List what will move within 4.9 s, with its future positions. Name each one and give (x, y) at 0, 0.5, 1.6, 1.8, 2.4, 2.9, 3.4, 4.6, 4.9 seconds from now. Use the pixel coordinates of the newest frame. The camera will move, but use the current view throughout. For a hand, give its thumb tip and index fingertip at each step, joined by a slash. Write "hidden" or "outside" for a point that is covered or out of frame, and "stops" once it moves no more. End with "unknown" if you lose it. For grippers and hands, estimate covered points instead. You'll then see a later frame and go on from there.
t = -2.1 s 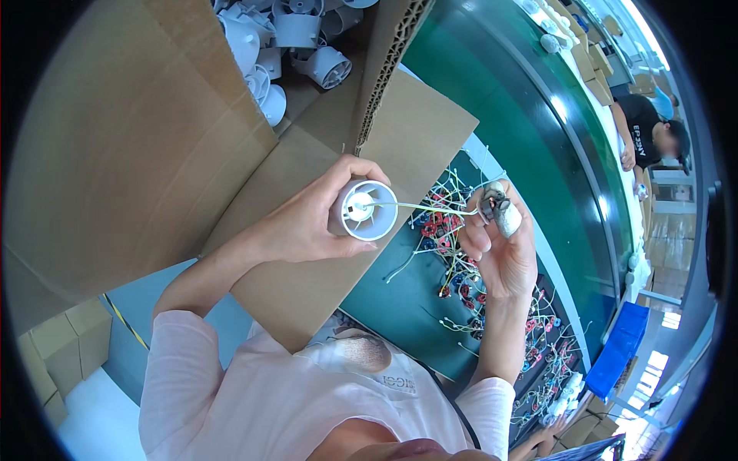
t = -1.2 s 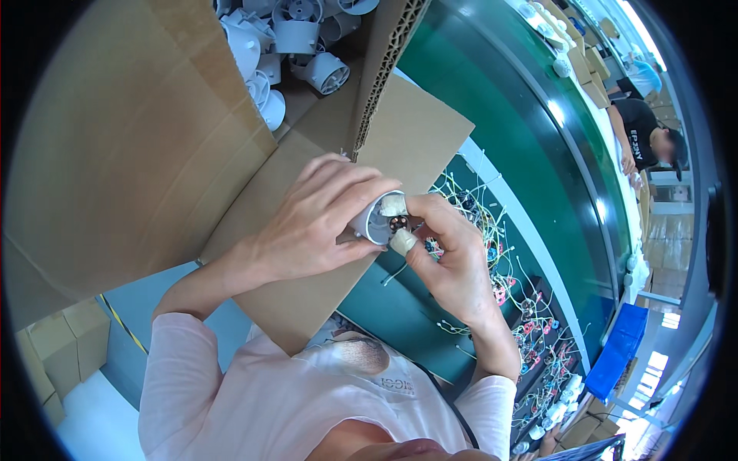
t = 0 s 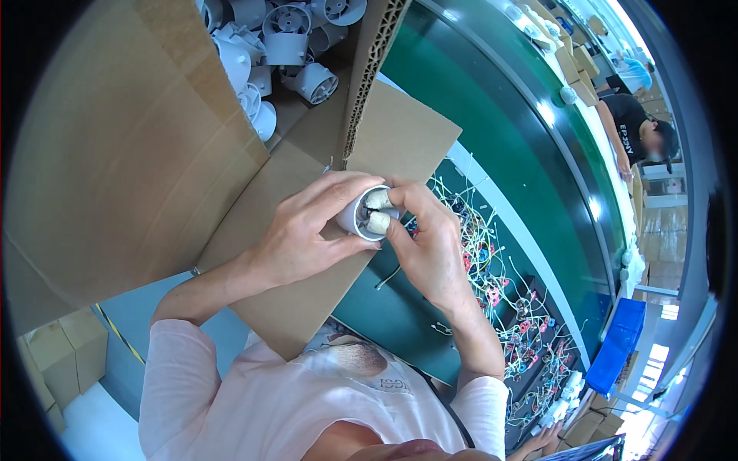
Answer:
white plastic fan housing: (368, 212) (500, 169) (493, 152) (493, 152) (493, 152) (493, 152) (493, 152) hidden hidden
white plastic fan housing: (315, 83) (314, 86) (333, 203) (336, 212) (366, 226) (357, 222) (349, 218) (350, 213) (357, 213)
small motor stator with wire: (368, 214) (508, 172) (497, 152) (497, 152) (497, 152) (497, 152) (497, 152) hidden hidden
small motor stator with wire: hidden hidden (442, 217) (453, 218) (510, 216) (471, 200) (454, 201) (358, 232) (383, 233)
left hand: (371, 240)/(381, 180) (316, 148)/(325, 108) (338, 231)/(336, 178) (338, 241)/(338, 177) (370, 261)/(382, 194) (356, 252)/(363, 181) (359, 240)/(349, 179) (348, 242)/(372, 190) (356, 243)/(378, 182)
right hand: (385, 226)/(385, 203) (509, 178)/(509, 169) (449, 223)/(450, 210) (458, 227)/(459, 214) (520, 226)/(510, 195) (486, 214)/(470, 185) (457, 205)/(458, 200) (362, 242)/(364, 218) (378, 250)/(375, 221)

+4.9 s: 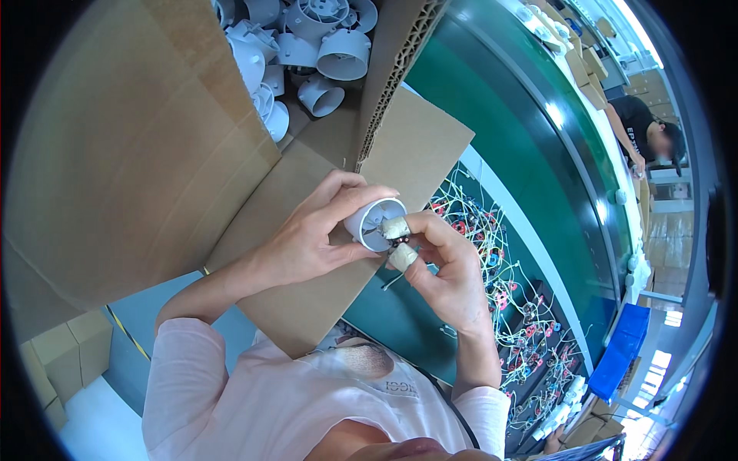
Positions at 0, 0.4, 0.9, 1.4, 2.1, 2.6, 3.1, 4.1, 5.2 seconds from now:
white plastic fan housing: (376, 224) (370, 221) (367, 229) (354, 231) (367, 231) (371, 231) (452, 181) (441, 84) (441, 84)
white plastic fan housing: (321, 96) (321, 96) (321, 96) (321, 96) (321, 96) (321, 96) (321, 96) (356, 220) (370, 214)
small motor stator with wire: (399, 241) (403, 236) (408, 235) (365, 236) (370, 233) (375, 235) (463, 187) (443, 83) (443, 83)
small motor stator with wire: hidden hidden hidden hidden hidden hidden hidden (438, 236) (463, 262)
left hand: (371, 250)/(396, 191) (375, 247)/(395, 189) (375, 254)/(398, 194) (378, 263)/(392, 201) (377, 260)/(393, 204) (380, 258)/(395, 201) (333, 191)/(329, 136) (349, 243)/(375, 191) (365, 235)/(384, 184)
right hand: (394, 258)/(392, 229) (407, 247)/(398, 214) (416, 245)/(423, 217) (392, 249)/(389, 224) (401, 247)/(399, 222) (397, 242)/(398, 221) (462, 197)/(468, 175) (452, 252)/(448, 240) (488, 266)/(450, 248)

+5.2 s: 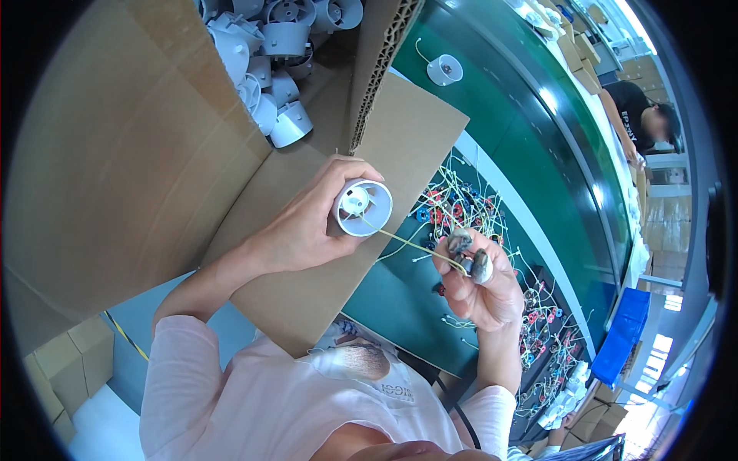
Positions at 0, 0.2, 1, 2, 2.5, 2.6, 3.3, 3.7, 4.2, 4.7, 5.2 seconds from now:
white plastic fan housing: (362, 207) (362, 207) (363, 209) (381, 228) (375, 223) (377, 223) (518, 152) (511, 141) stops
white plastic fan housing: (291, 124) (291, 124) (291, 124) (291, 124) (291, 124) (291, 124) (279, 90) (339, 189) (359, 218) (356, 211) (361, 209)
small motor stator with wire: (468, 258) (456, 237) (393, 233) (390, 236) (377, 224) (378, 223) (520, 153) (516, 141) stops
small motor stator with wire: hidden hidden hidden hidden hidden hidden hidden hidden (549, 234) (459, 217) (437, 201)
left hand: (359, 230)/(377, 176) (362, 231)/(371, 175) (358, 228)/(397, 199) (372, 247)/(397, 195) (374, 240)/(392, 190) (374, 238)/(394, 187) (299, 124)/(306, 105) (338, 199)/(351, 179) (359, 245)/(379, 189) (372, 244)/(367, 178) (367, 242)/(366, 173)
right hand: (492, 260)/(451, 242) (483, 234)/(448, 216) (393, 243)/(384, 216) (394, 243)/(399, 218) (394, 233)/(402, 211) (392, 233)/(398, 211) (520, 158)/(521, 145) (428, 225)/(426, 217) (552, 239)/(540, 207) (485, 226)/(451, 214) (459, 210)/(434, 195)

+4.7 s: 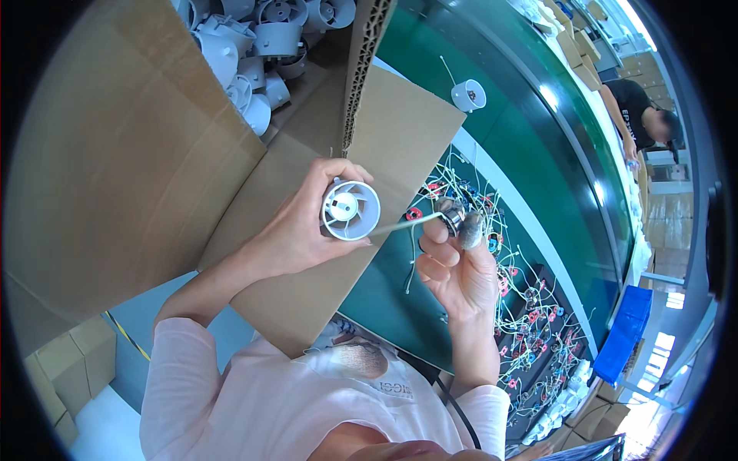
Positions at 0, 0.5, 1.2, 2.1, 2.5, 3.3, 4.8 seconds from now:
white plastic fan housing: (349, 210) (354, 208) (366, 217) (366, 212) (369, 209) (504, 142) (444, 87)
white plastic fan housing: hidden hidden hidden hidden hidden (286, 14) (337, 213)
small motor stator with wire: (453, 214) (431, 199) (378, 229) (371, 215) (372, 211) (506, 144) (447, 86)
left hand: (367, 243)/(361, 176) (361, 241)/(358, 171) (359, 244)/(384, 191) (370, 234)/(383, 180) (375, 238)/(387, 179) (349, 44)/(353, 21) (331, 236)/(356, 182)
right hand: (480, 224)/(446, 211) (454, 207)/(429, 193) (390, 243)/(391, 216) (388, 227)/(386, 205) (389, 220)/(386, 197) (500, 165)/(499, 146) (487, 233)/(473, 199)

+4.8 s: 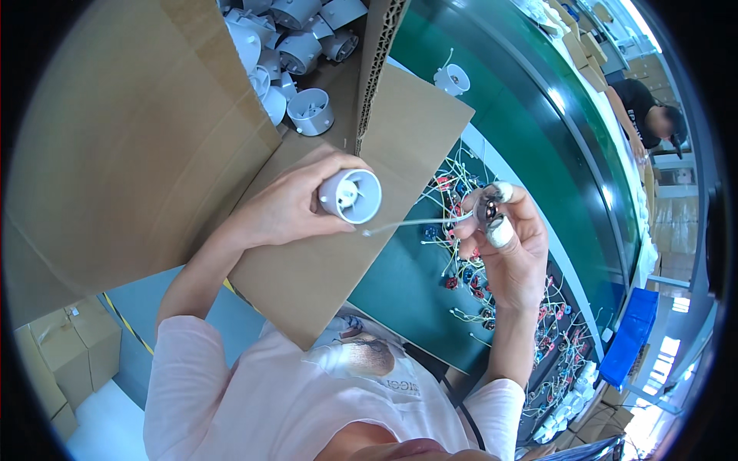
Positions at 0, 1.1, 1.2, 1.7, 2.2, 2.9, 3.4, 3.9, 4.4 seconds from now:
white plastic fan housing: (351, 196) (347, 194) (345, 197) (354, 200) (362, 193) (383, 182) (512, 131) (498, 106) (498, 106)
white plastic fan housing: (310, 112) (310, 112) (310, 112) (310, 112) (310, 112) (310, 112) (314, 102) (340, 182) (349, 186)
small motor stator with wire: (488, 211) (389, 180) (372, 186) (360, 205) (365, 197) (386, 184) (517, 131) (502, 105) (502, 105)
small motor stator with wire: hidden hidden hidden hidden hidden hidden (428, 233) (463, 231) (508, 229)
left hand: (343, 224)/(368, 172) (354, 244)/(379, 177) (350, 234)/(375, 172) (363, 236)/(383, 174) (366, 226)/(379, 168) (376, 218)/(389, 154) (306, 130)/(326, 103) (341, 213)/(366, 173) (348, 220)/(369, 171)
right hand: (495, 219)/(482, 187) (411, 213)/(400, 174) (394, 219)/(388, 182) (384, 230)/(373, 203) (390, 214)/(382, 191) (393, 195)/(388, 173) (519, 139)/(519, 131) (435, 250)/(434, 241) (503, 238)/(514, 219)

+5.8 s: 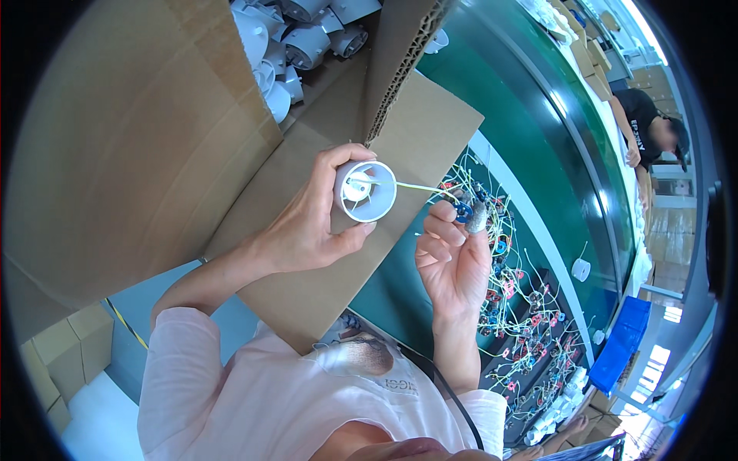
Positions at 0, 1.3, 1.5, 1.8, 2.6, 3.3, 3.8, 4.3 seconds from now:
white plastic fan housing: (366, 190) (382, 214) (379, 210) (381, 210) (524, 145) (510, 123) stops
white plastic fan housing: hidden hidden hidden hidden hidden hidden (343, 112) (339, 165)
small motor stator with wire: (464, 212) (389, 220) (383, 213) (383, 211) (526, 145) (515, 122) stops
small motor stator with wire: hidden hidden hidden hidden hidden hidden (516, 229) (500, 260)
left hand: (367, 225)/(365, 151) (376, 232)/(398, 180) (379, 231)/(392, 177) (380, 232)/(396, 177) (351, 23)/outside (364, 6)/outside (340, 141)/(352, 119) (335, 189)/(351, 139)
right hand: (483, 212)/(462, 204) (396, 229)/(395, 207) (401, 226)/(397, 203) (403, 220)/(404, 199) (526, 148)/(532, 137) (438, 192)/(438, 183) (506, 233)/(515, 217) (490, 267)/(505, 244)

